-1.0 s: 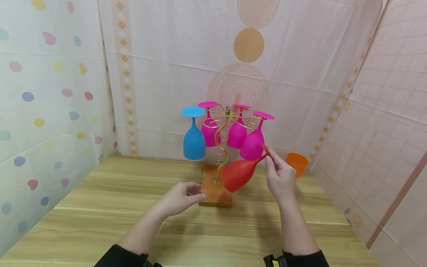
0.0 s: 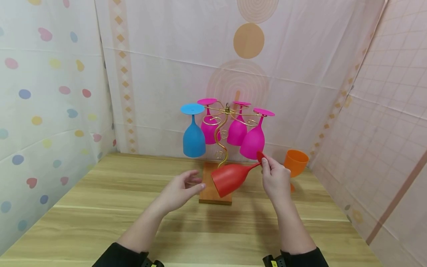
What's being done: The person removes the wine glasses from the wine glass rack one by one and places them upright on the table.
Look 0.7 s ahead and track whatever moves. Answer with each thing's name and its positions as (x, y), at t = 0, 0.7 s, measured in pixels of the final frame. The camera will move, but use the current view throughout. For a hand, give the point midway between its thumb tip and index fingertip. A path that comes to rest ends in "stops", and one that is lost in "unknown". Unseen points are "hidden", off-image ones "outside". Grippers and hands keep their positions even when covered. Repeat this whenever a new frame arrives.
left hand: (194, 178) (189, 168)

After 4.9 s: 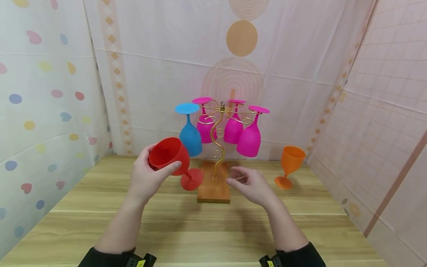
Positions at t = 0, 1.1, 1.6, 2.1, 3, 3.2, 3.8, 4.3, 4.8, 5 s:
red plastic wine glass: (173, 159) (131, 153) (116, 158) (112, 161) (115, 161) (116, 160) stops
left hand: (162, 153) (121, 144) (106, 148) (102, 150) (105, 153) (105, 154) (102, 155) (95, 149) (104, 140) (110, 136)

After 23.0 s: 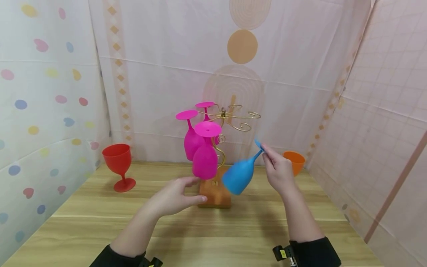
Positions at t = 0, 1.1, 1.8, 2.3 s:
blue plastic wine glass: (241, 174) (227, 185) (220, 181) (218, 182)
left hand: (197, 187) (201, 179) stops
right hand: (252, 148) (244, 162) (238, 168) (235, 171)

